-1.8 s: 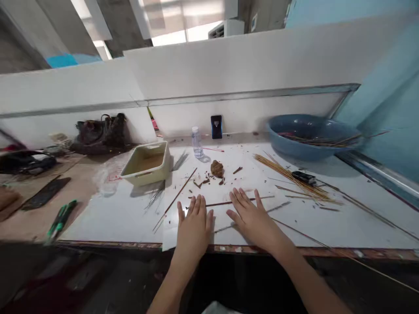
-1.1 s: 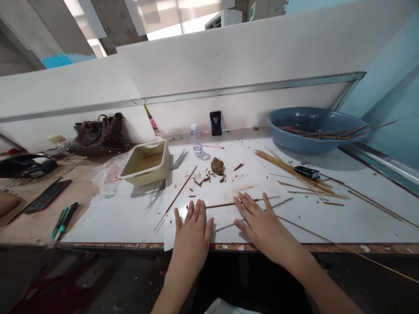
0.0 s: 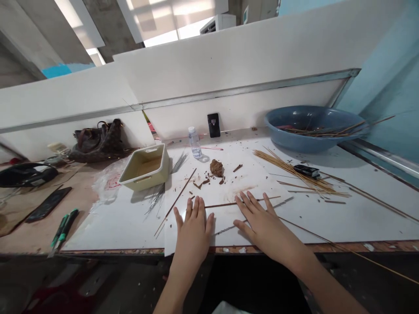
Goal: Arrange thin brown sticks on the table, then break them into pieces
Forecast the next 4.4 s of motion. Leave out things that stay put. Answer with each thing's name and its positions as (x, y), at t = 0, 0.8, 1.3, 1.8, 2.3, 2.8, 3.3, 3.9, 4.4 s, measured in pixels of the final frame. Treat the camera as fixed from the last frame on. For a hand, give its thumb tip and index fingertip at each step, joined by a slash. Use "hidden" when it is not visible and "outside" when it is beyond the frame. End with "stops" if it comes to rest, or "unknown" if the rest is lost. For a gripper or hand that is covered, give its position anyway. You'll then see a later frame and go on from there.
left hand: (209, 214)/(205, 198) (226, 218)/(223, 200) (225, 221)/(224, 202) (226, 229)/(224, 204) (225, 228)/(226, 206) (225, 228)/(223, 207) (219, 222)/(217, 204) (216, 219)/(214, 201) (213, 221)/(211, 203)
right hand: (233, 220)/(233, 196) (231, 216)/(232, 193) (232, 223)/(228, 200) (229, 239)/(226, 209) (229, 232)/(227, 206) (231, 232)/(228, 207) (230, 232)/(230, 204) (233, 222)/(231, 199) (236, 225)/(233, 198)

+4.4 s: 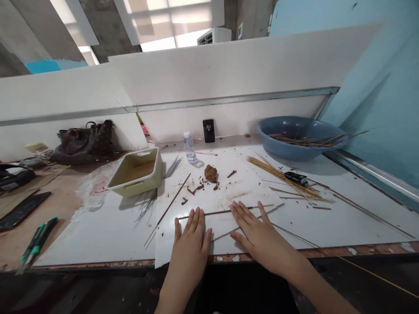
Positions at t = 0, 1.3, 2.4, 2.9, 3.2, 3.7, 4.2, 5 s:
left hand: (207, 230)/(205, 210) (203, 221)/(202, 205) (228, 237)/(227, 210) (224, 226)/(222, 205) (224, 228)/(222, 207) (222, 228)/(220, 208) (220, 224)/(217, 206) (215, 230)/(212, 209)
right hand: (230, 233)/(227, 205) (230, 227)/(231, 202) (221, 233)/(221, 208) (221, 224)/(223, 203) (225, 229)/(225, 206) (228, 230)/(226, 207) (228, 228)/(229, 204) (230, 231)/(231, 206)

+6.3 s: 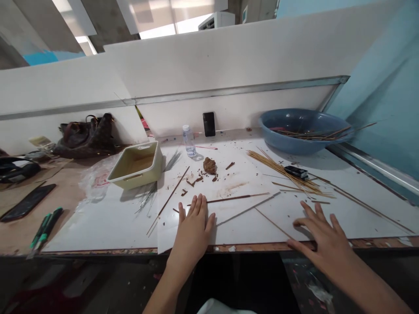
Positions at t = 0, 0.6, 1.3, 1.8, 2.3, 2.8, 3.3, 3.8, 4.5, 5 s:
long thin bare bamboo stick: (306, 247) (319, 234) hidden hidden hidden hidden hidden hidden hidden hidden
left hand: (211, 214)/(207, 197) (212, 212)/(208, 196) (221, 225)/(223, 204) (214, 217)/(214, 198) (214, 213)/(212, 196) (213, 208)/(209, 194) (212, 210)/(207, 195) (209, 211)/(205, 197) (208, 220)/(203, 202) (208, 212)/(203, 196)
right hand: (286, 237)/(293, 229) (315, 236)/(313, 234) (213, 226)/(217, 200) (214, 216)/(218, 196) (216, 214)/(221, 193) (217, 210)/(223, 191) (222, 209)/(224, 191) (223, 210)/(227, 192) (225, 224)/(231, 197) (225, 213)/(233, 190)

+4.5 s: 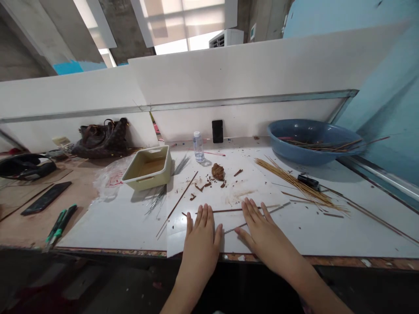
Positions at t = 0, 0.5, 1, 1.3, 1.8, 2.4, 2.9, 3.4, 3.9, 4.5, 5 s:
left hand: (217, 225)/(212, 207) (217, 217)/(211, 202) (214, 217)/(210, 201) (212, 227)/(210, 208) (213, 231)/(210, 211) (213, 224)/(211, 206) (214, 223)/(211, 206) (234, 218)/(227, 202) (231, 223)/(231, 205) (228, 236)/(228, 213) (224, 237)/(226, 215)
right hand: (234, 230)/(240, 204) (234, 219)/(241, 197) (235, 216)/(242, 196) (240, 229)/(244, 204) (240, 232)/(247, 206) (240, 225)/(244, 201) (243, 229)/(246, 204) (243, 229)/(245, 205) (228, 230)/(229, 206) (231, 237)/(229, 212) (229, 238)/(228, 212)

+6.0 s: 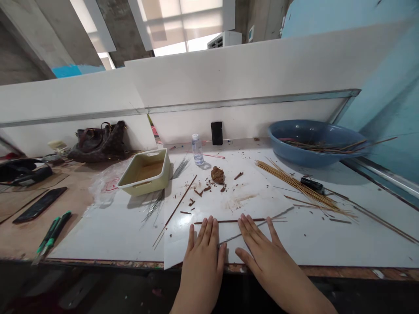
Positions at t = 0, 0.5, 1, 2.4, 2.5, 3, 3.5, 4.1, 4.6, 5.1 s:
left hand: (221, 240)/(219, 217) (219, 235)/(215, 214) (218, 235)/(215, 214) (213, 232)/(210, 214) (213, 233)/(209, 214) (214, 234)/(211, 214) (215, 239)/(209, 216) (214, 235)/(210, 213) (212, 236)/(208, 214) (230, 233)/(228, 210)
right hand: (234, 247)/(233, 218) (236, 244)/(234, 216) (237, 242)/(237, 214) (239, 241)/(241, 212) (240, 240)/(241, 212) (239, 245)/(242, 214) (241, 248)/(245, 217) (245, 246)/(244, 213) (247, 249)/(246, 215) (248, 237)/(245, 210)

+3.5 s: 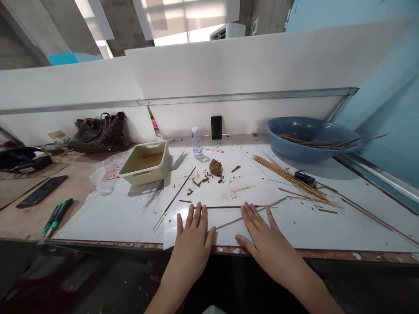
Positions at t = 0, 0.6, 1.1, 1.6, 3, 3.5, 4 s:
left hand: (211, 225)/(206, 205) (210, 222)/(206, 202) (208, 222)/(205, 203) (225, 220)/(224, 199) (227, 216)/(226, 200) stops
right hand: (235, 233)/(239, 206) (238, 231)/(239, 203) (239, 234)/(240, 204) (241, 223)/(240, 200) unknown

